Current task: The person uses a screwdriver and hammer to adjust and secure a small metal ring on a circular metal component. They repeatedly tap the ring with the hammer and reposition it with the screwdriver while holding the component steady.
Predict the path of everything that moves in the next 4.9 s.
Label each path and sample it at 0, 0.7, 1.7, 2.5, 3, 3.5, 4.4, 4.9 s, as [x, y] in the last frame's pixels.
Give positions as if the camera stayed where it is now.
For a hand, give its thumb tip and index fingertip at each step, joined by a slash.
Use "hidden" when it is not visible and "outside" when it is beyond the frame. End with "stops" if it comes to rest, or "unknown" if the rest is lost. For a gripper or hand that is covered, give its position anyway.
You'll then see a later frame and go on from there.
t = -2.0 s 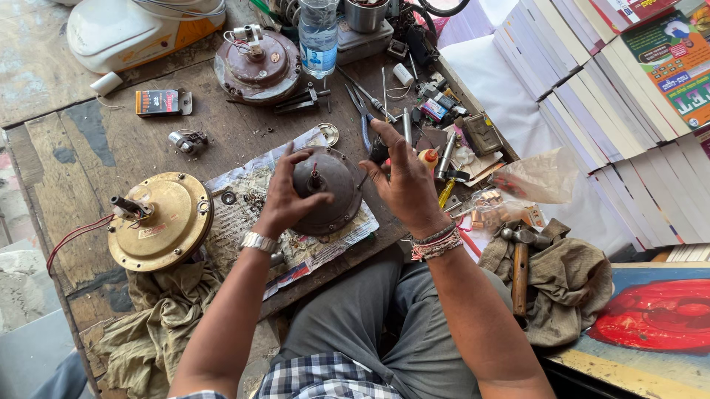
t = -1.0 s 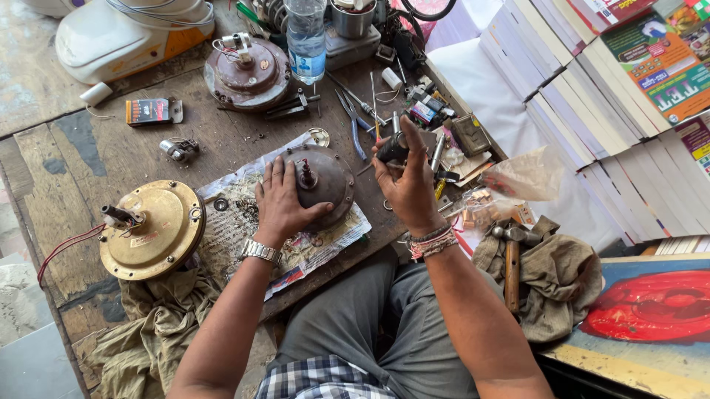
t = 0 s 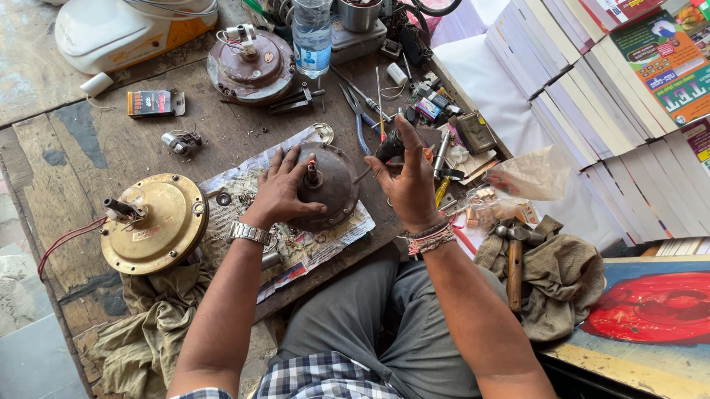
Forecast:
black-handled screwdriver: [384, 154] [385, 151] [373, 155] [398, 151] [390, 160] [398, 153] [388, 152] [378, 170]
left hand: [324, 214]/[312, 156] [324, 215]/[314, 158] [324, 216]/[315, 161] [311, 179]/[316, 167] [321, 178]/[304, 178] [318, 179]/[321, 169] [319, 174]/[319, 161] [317, 184]/[322, 173]
right hand: [368, 161]/[401, 118] [368, 152]/[402, 114] [359, 161]/[372, 120] [384, 157]/[408, 121] [376, 162]/[395, 122] [383, 157]/[409, 116] [376, 161]/[398, 125] [368, 179]/[383, 135]

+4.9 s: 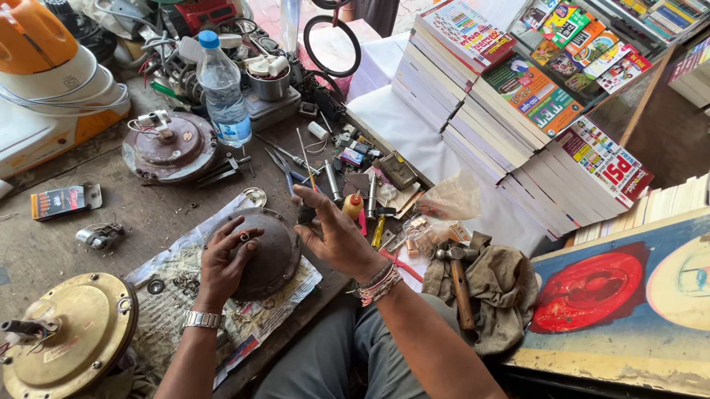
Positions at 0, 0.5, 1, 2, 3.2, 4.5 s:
left hand: [255, 243]/[258, 231] [254, 241]/[256, 233] [264, 237]/[240, 237] [259, 239]/[250, 222] [255, 238]/[253, 231] [263, 243]/[231, 228]
right hand: [299, 229]/[301, 188] [286, 225]/[286, 185] [286, 223]/[289, 185] [292, 224]/[292, 183] [288, 217]/[307, 175] [289, 224]/[302, 181]

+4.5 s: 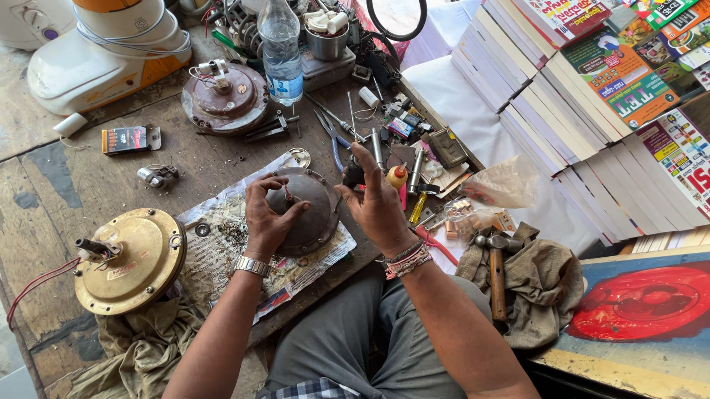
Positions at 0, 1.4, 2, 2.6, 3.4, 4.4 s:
black-handled screwdriver: [351, 180] [368, 177] [352, 175] [342, 173] [343, 172] [345, 167]
left hand: [307, 205]/[280, 186] [306, 237]/[278, 176] [314, 234]/[285, 181] [315, 233]/[286, 180] [295, 213]/[298, 200] [299, 211]/[299, 197]
right hand: [337, 189]/[359, 147] [353, 184]/[379, 145] [342, 186]/[362, 143] [324, 179]/[343, 137] [329, 179]/[351, 140] [338, 177]/[354, 132]

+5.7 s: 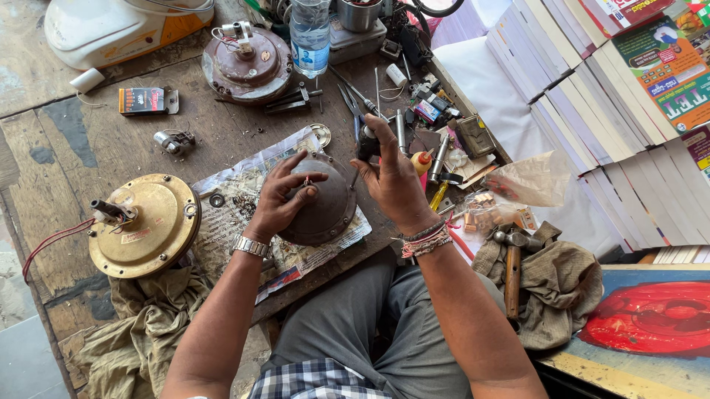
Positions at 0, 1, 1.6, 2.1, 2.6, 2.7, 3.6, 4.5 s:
black-handled screwdriver: [365, 152] [374, 156] [375, 157] [374, 154] [377, 153] [377, 153] [384, 152] [364, 152]
left hand: [315, 192]/[319, 177] [307, 188]/[311, 173] [317, 190]/[319, 175] [322, 191]/[307, 182] [312, 185]/[281, 164] [335, 207]/[281, 173] [325, 229]/[305, 167] [328, 229]/[305, 166]
right hand: [352, 164]/[372, 119] [360, 165]/[376, 123] [354, 157]/[381, 118] [356, 161]/[378, 123] [360, 162]/[394, 116] [362, 161]/[401, 116] [369, 165]/[403, 116] [350, 160]/[368, 122]

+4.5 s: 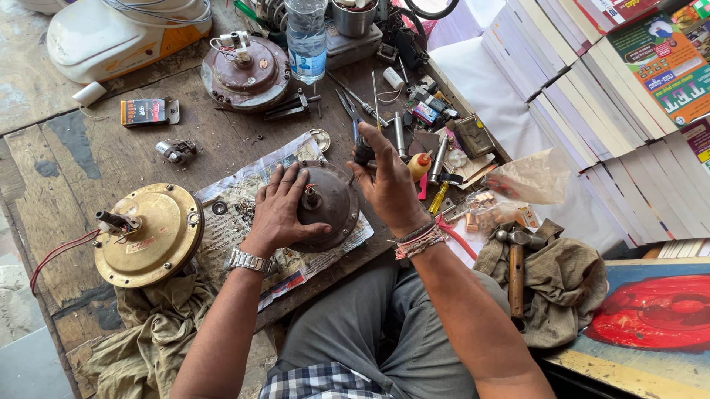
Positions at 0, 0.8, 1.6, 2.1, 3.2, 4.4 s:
black-handled screwdriver: [362, 155] [399, 159] [359, 196] stops
left hand: [329, 233]/[305, 172] [309, 200]/[314, 189] [323, 233]/[290, 191] [331, 178]/[324, 196] [328, 164]/[326, 189] [327, 160]/[323, 187]
right hand: [349, 164]/[365, 125] [386, 160]/[412, 144] [386, 220]/[384, 210] [371, 219]/[381, 207] [371, 257]/[377, 254] [379, 264]/[384, 249]

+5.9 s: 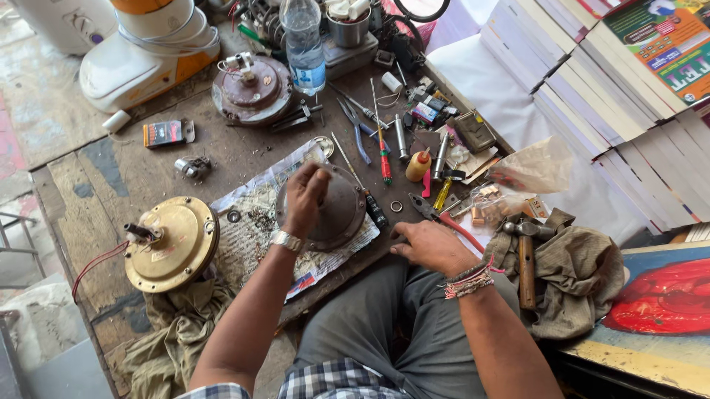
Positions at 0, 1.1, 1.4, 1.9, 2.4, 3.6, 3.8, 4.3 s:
dark brown round fan motor housing: [321, 206] [321, 207] [321, 205] [319, 204] [320, 198] [313, 184] [309, 184] [326, 207]
wooden-handled hammer: [526, 258] [526, 258] [526, 258] [526, 258] [529, 248] [362, 229] [364, 240] [525, 251]
left hand: [322, 171]/[327, 182] [327, 196]/[309, 193] [333, 216]/[301, 184] [327, 197]/[302, 165] [326, 180]/[307, 173] [310, 156]/[295, 168] [307, 157]/[293, 166] [333, 199]/[307, 183]
right hand: [391, 250]/[396, 238] [388, 252]/[394, 239] [389, 251]/[393, 237] [501, 221]/[512, 217] [526, 258]/[545, 244] [347, 241]/[349, 243] [347, 252]/[359, 235] [517, 269]/[536, 240]

